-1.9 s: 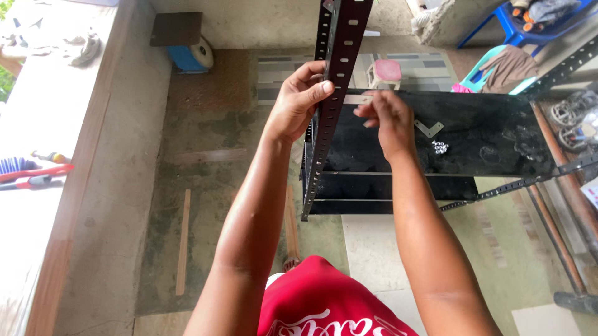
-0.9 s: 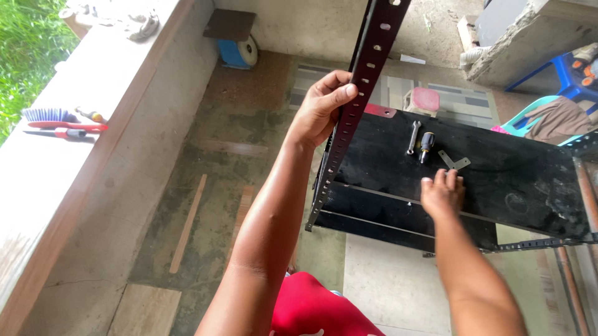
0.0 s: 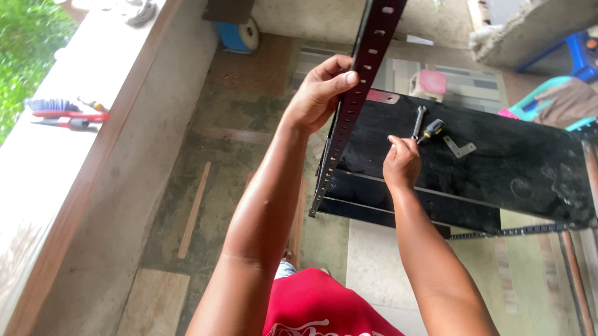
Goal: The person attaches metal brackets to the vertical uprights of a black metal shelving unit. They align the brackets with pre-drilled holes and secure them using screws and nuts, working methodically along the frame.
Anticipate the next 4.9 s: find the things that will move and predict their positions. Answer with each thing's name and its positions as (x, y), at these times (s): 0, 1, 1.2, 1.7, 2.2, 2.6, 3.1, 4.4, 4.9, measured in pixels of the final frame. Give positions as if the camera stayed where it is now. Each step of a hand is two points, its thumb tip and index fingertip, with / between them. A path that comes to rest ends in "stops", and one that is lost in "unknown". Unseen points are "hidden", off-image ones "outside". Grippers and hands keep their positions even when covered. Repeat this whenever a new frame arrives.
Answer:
small silver bolt: hidden hidden hidden hidden hidden (370, 123) (353, 123) stops
left hand: (353, 76)/(357, 68) (355, 82)/(357, 80) (355, 85)/(358, 82) (349, 89)/(354, 83) (352, 91)/(356, 84) (350, 87)/(353, 80) (352, 86)/(355, 81) (355, 83)/(362, 77) (348, 125)/(357, 92)
right hand: (394, 144)/(390, 136) (369, 138)/(370, 136) (371, 150)/(374, 152) (404, 151)/(404, 152) (407, 141)/(406, 144) (374, 126)/(372, 123) (351, 130)/(357, 124) (351, 123)/(364, 118) (356, 124)/(358, 114)

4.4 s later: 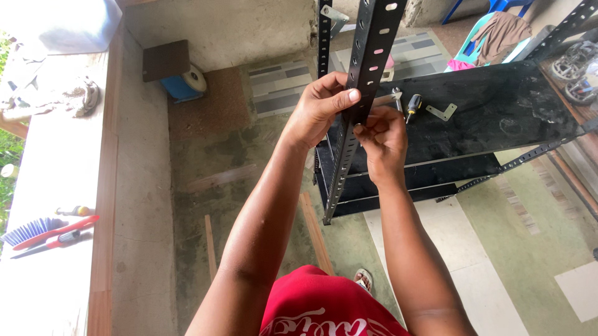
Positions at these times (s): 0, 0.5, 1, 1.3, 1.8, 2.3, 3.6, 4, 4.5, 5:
silver L-shaped metal bracket: (382, 99) (383, 102) (375, 103) (374, 100) (371, 102) (365, 104) (364, 104) (370, 112) stops
left hand: (355, 94)/(357, 86) (356, 134)/(350, 100) (351, 131)/(334, 107) (352, 129)/(339, 110) (350, 133)/(336, 113) stops
right hand: (357, 130)/(367, 121) (361, 129)/(360, 120) (364, 128)/(357, 122) (366, 126)/(357, 120) (365, 128)/(355, 119) (395, 131)/(392, 129) (355, 115)/(344, 114) (359, 122)/(348, 118) (353, 116)/(349, 120) (351, 121)/(348, 120)

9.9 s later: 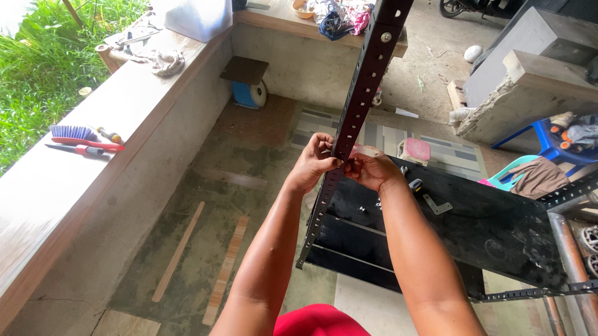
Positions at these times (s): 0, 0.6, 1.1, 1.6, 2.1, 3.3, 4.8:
silver L-shaped metal bracket: (366, 151) (368, 151) (367, 151) (367, 148) (365, 146) (364, 148) (334, 155)
bunch of small silver nuts and bolts: (379, 203) (379, 203) (379, 203) (379, 203) (379, 203) (379, 203) (400, 197)
left hand: (339, 162)/(333, 141) (339, 161)/(333, 141) (339, 162)/(332, 141) (341, 162)/(333, 141) (341, 162)/(333, 140) (339, 162)/(333, 138) (378, 201)/(378, 201)
right hand: (350, 152)/(346, 151) (348, 151)/(346, 150) (354, 145)/(352, 153) (351, 142)/(353, 152) (341, 150)/(342, 153) (343, 154)/(344, 155) (404, 208)/(406, 196)

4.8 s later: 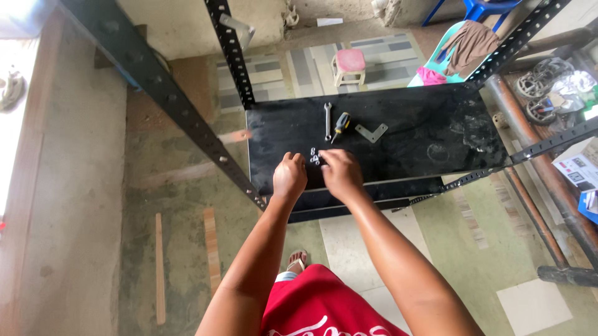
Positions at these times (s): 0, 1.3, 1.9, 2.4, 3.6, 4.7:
silver L-shaped metal bracket: (372, 135) (372, 135) (369, 122) (375, 123) (489, 125) (496, 126)
bunch of small silver nuts and bolts: (315, 157) (434, 132) (438, 126) stops
left hand: (301, 164)/(301, 164) (411, 134)/(411, 126) (372, 120)/(367, 117) (380, 121)/(375, 121) (508, 125)/(502, 121) (512, 130)/(505, 125)
right hand: (324, 164)/(321, 152) (431, 137)/(429, 127) (452, 136)/(453, 128) (433, 136)/(436, 134) (504, 163)/(507, 152) (508, 149)/(520, 132)

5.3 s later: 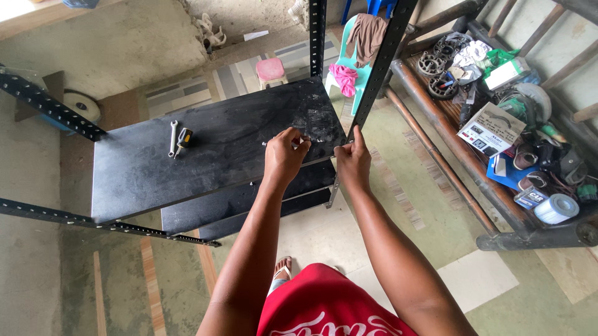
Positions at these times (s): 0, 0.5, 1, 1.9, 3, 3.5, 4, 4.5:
silver L-shaped metal bracket: (302, 139) (300, 140) (299, 142) (297, 143) (325, 88) (333, 91) stops
left hand: (308, 143)/(303, 140) (307, 143)/(301, 140) (305, 144)/(299, 141) (303, 144)/(299, 141) (324, 87)/(319, 86) (345, 99)/(349, 91) stops
right hand: (339, 150)/(359, 127) (340, 143)/(360, 118) (341, 135)/(366, 106) (346, 121)/(375, 87) (345, 128)/(364, 83) (345, 130)/(361, 94) (361, 125)/(364, 121) (356, 120)/(357, 116)

